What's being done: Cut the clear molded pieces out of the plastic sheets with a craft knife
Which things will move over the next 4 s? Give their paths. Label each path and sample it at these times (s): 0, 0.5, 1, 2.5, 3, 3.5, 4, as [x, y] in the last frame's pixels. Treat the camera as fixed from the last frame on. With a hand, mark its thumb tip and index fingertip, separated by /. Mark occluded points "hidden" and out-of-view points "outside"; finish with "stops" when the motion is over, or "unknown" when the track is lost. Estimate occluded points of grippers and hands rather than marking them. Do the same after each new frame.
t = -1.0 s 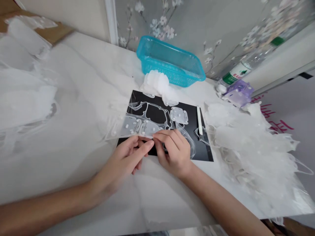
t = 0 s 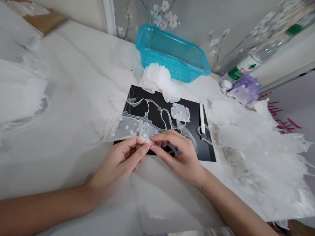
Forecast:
clear molded plastic sheet: [143, 129] [143, 133] [148, 134] [144, 133] [143, 126] [143, 135] [135, 138]
left hand: [150, 145]/[146, 155] [153, 150]/[145, 162] [155, 156]/[147, 166] [148, 144]/[145, 156] [137, 136]/[139, 145] [145, 141]/[150, 146] [150, 150]/[147, 135]
right hand: [153, 150]/[151, 143] [162, 144]/[158, 146] [184, 124]/[180, 128] [183, 130]/[178, 128] [208, 114]/[208, 119] [175, 127]/[180, 127] [175, 134]/[174, 139]

